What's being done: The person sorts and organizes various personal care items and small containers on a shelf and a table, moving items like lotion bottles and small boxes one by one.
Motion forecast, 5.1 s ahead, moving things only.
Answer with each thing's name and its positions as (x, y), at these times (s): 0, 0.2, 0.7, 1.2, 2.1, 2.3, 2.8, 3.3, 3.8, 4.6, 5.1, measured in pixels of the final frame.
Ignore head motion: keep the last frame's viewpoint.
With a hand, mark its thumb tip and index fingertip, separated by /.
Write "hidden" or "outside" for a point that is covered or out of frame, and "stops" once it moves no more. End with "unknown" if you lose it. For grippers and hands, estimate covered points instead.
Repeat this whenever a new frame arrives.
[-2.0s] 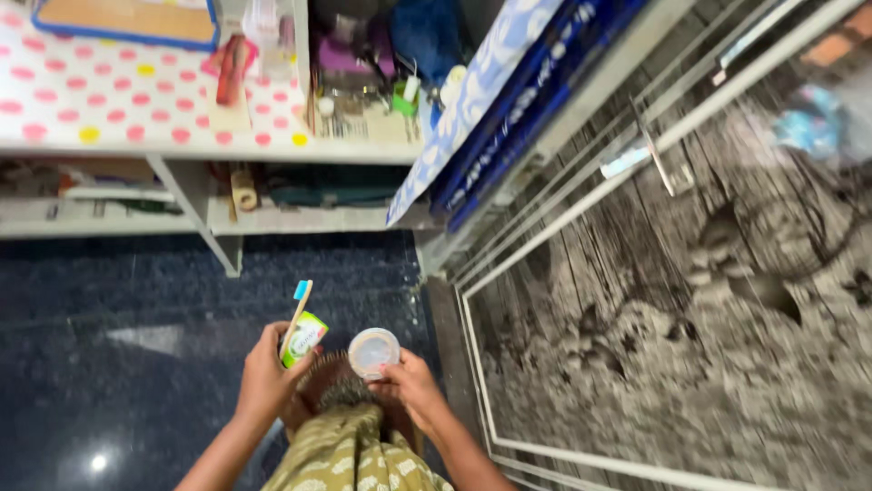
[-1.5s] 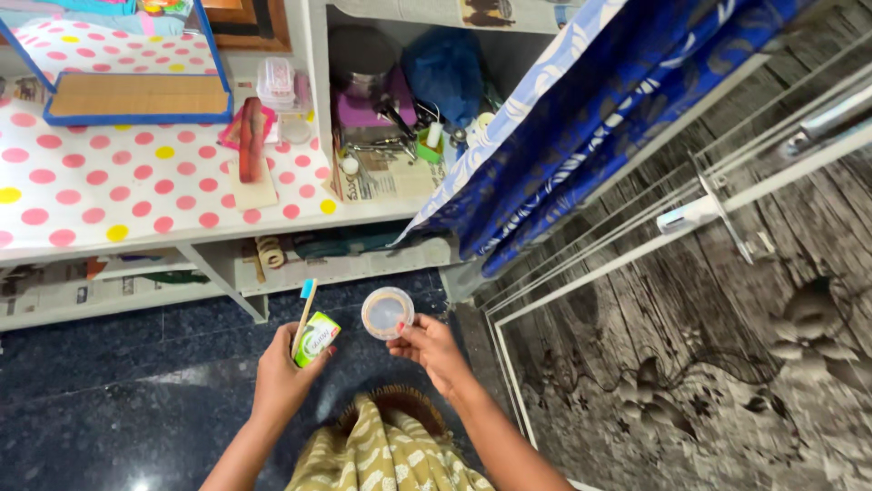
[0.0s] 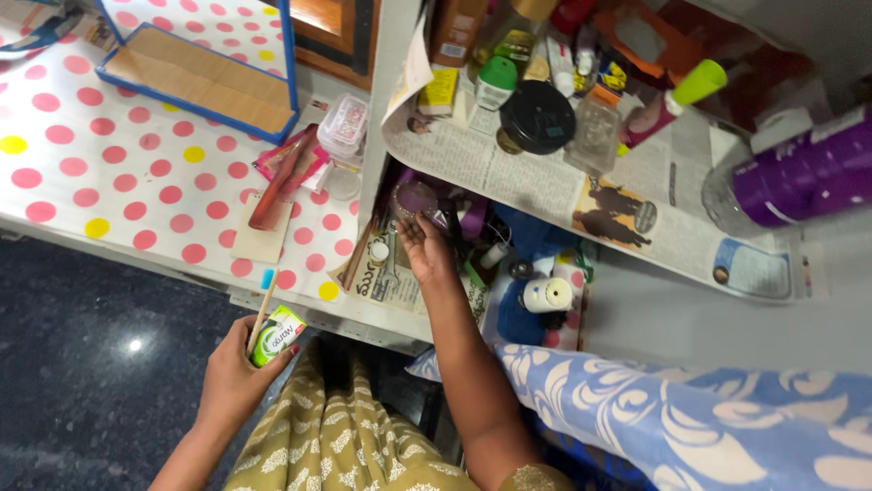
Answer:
wooden toothbrush with blue bristles: (260, 312) (265, 314) (333, 292) (360, 293) (356, 296) (368, 283) (408, 215) hidden hidden hidden hidden
small green soap box: (278, 336) (282, 339) (344, 318) (480, 237) (476, 218) (476, 218) (476, 218) hidden hidden hidden hidden
left hand: (293, 350)/(265, 326) (298, 352)/(270, 326) (350, 340)/(332, 295) (364, 336)/(350, 306) (359, 305)/(359, 296) (370, 308)/(365, 293) (309, 345)/(307, 325) (269, 380)/(265, 362) outside outside outside
right hand: (420, 217)/(415, 216) (415, 219)/(412, 216) (363, 313)/(352, 293) (491, 255)/(494, 248) (357, 375)/(351, 371) (368, 355)/(362, 356) (407, 218)/(403, 220) (410, 219)/(393, 226) outside outside outside

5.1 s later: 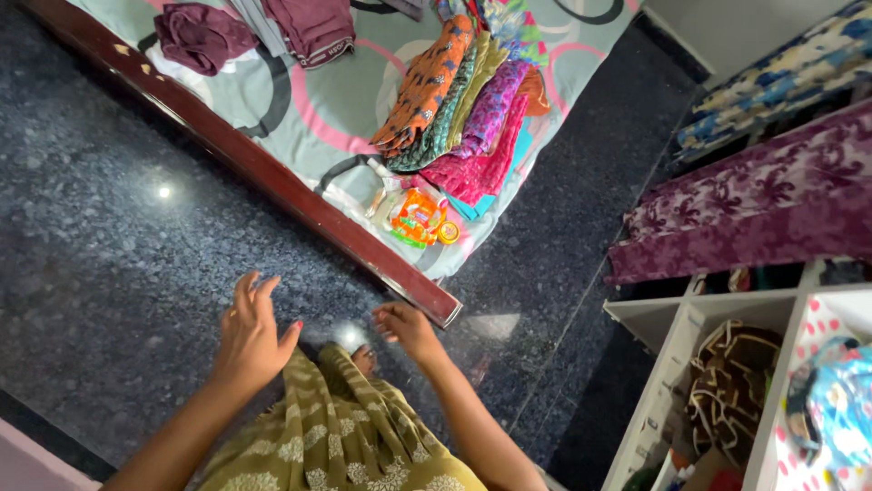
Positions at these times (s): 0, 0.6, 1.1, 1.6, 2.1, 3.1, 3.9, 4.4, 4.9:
slim pink and white bottle: hidden (396, 178) (396, 178) (402, 170) (442, 230) hidden (377, 261) (290, 370) outside
small jar with yellow lid: (448, 232) (448, 232) (448, 232) (448, 232) (448, 232) (434, 217) (379, 252) (308, 353) outside
white cream tube: hidden hidden hidden hidden hidden hidden hidden (333, 231) outside
pink and white cream tube: hidden hidden hidden hidden hidden hidden hidden (262, 216) (65, 459)
left hand: (298, 324)/(271, 277) (307, 216)/(305, 197) (335, 145)/(343, 146) (368, 129)/(383, 131) (375, 109)/(382, 110) (383, 102)/(381, 94) (317, 128)/(317, 128) (305, 233)/(320, 227) outside
right hand: (384, 315)/(376, 313) (393, 246)/(390, 244) (395, 175)/(401, 148) (406, 145)/(417, 131) (467, 194)/(466, 184) (429, 180)/(451, 166) (376, 197)/(407, 203) (286, 314)/(326, 332) outside

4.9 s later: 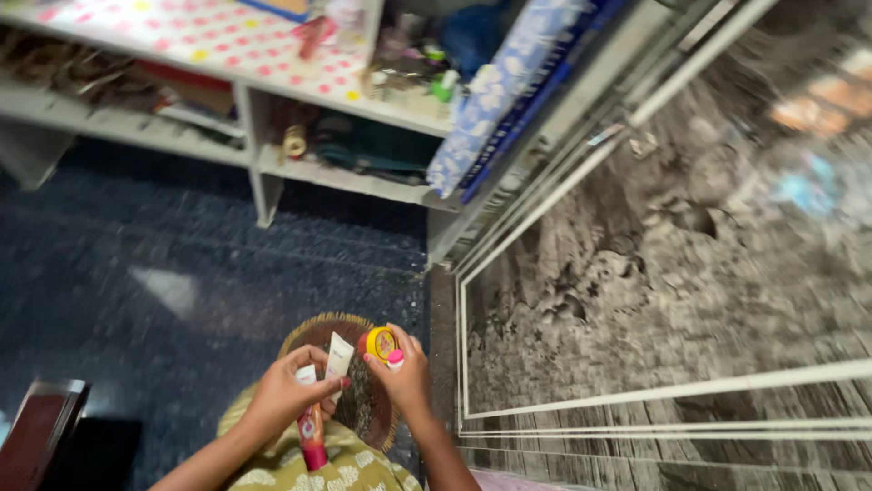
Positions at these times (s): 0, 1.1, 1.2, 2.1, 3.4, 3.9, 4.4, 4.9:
slim pink and white bottle: (394, 357) (432, 69) (444, 36) outside outside stops
small jar with yellow lid: (379, 344) (419, 76) (432, 45) outside stops
white cream tube: (338, 360) (337, 117) (344, 103) (355, 79) (365, 64) (366, 63) (366, 61) outside
pink and white cream tube: (311, 423) (320, 134) (327, 121) (337, 97) (346, 76) (348, 74) (347, 72) (359, 18)
left hand: (343, 381)/(333, 371) (326, 116)/(347, 129) (333, 103)/(355, 116) (349, 86)/(355, 91) (363, 79)/(369, 79) (364, 76)/(368, 79) (363, 76)/(368, 77) (370, 10)/(379, 21)
right hand: (366, 357)/(389, 326) (411, 72)/(432, 57) (424, 41)/(441, 25) outside outside outside outside outside

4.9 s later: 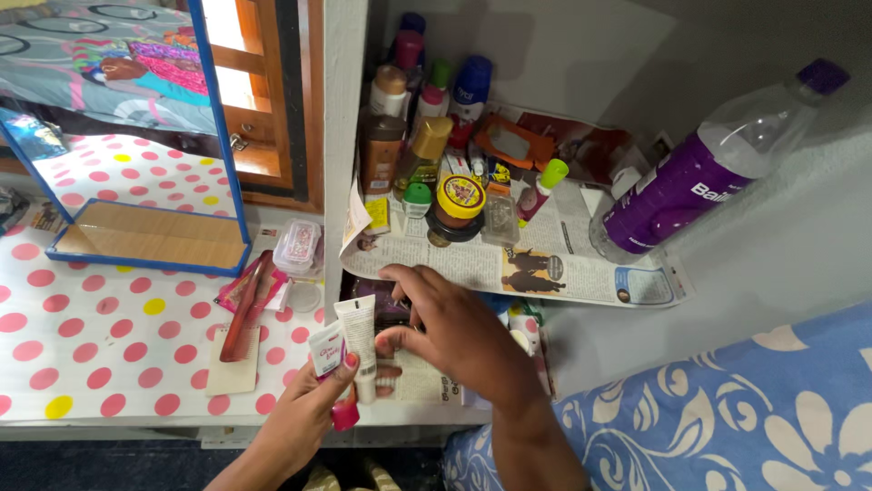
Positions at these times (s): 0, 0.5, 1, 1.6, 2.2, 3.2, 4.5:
white cream tube: (360, 345) (451, 301) (465, 115) (462, 106) (469, 107) (460, 101) (460, 101)
pink and white cream tube: (334, 371) (338, 371) (332, 382) (321, 383) (317, 384) (340, 373) (519, 180)
left hand: (352, 360)/(374, 345) (358, 360)/(381, 328) (352, 374)/(374, 351) (340, 374)/(363, 352) (337, 376)/(361, 351) (327, 348)/(365, 376) (462, 319)/(467, 271)
right hand: (375, 344)/(383, 276) (463, 306)/(465, 275) (489, 97)/(481, 87) (487, 98)/(479, 81) (490, 98)/(488, 88) (344, 364)/(338, 323) (531, 220)/(545, 196)

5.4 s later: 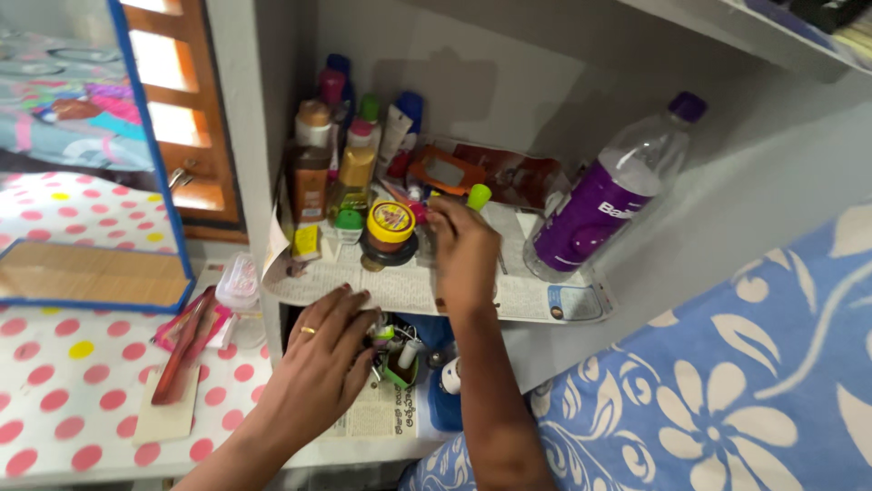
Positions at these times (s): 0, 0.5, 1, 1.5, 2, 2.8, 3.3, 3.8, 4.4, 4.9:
left hand: (371, 353)/(373, 309) outside outside outside outside unknown
right hand: (437, 213)/(433, 197) (208, 467)/(176, 476) outside outside outside outside outside outside outside outside

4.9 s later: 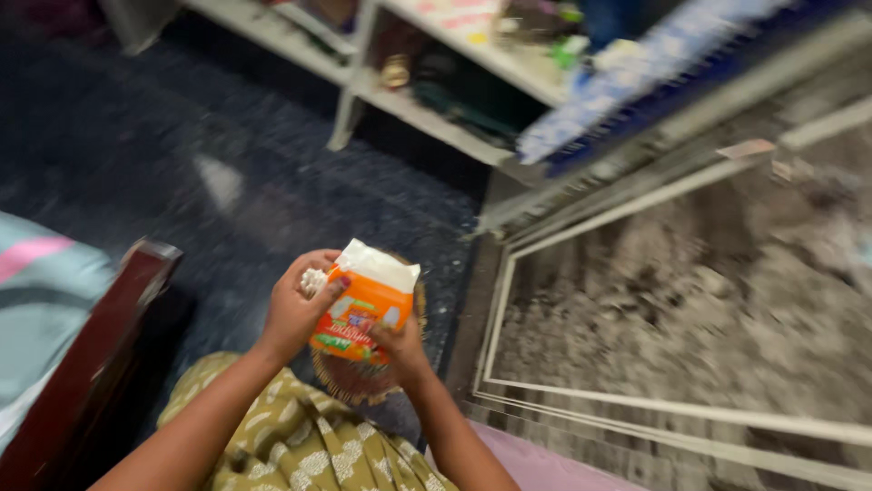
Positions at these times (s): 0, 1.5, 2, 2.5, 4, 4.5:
orange sanitary pad pack: (364, 307) (550, 38) outside outside hidden hidden
small pack of cotton swabs: (312, 282) (479, 66) (514, 43) (532, 27) outside outside
left hand: (345, 282)/(337, 267) (495, 64)/(491, 71) (514, 29)/(518, 48) (537, 39)/(535, 49) (516, 15)/(515, 28) (518, 13)/(517, 27)
right hand: (362, 324)/(367, 297) (521, 112)/(515, 114) (683, 0)/outside outside outside outside

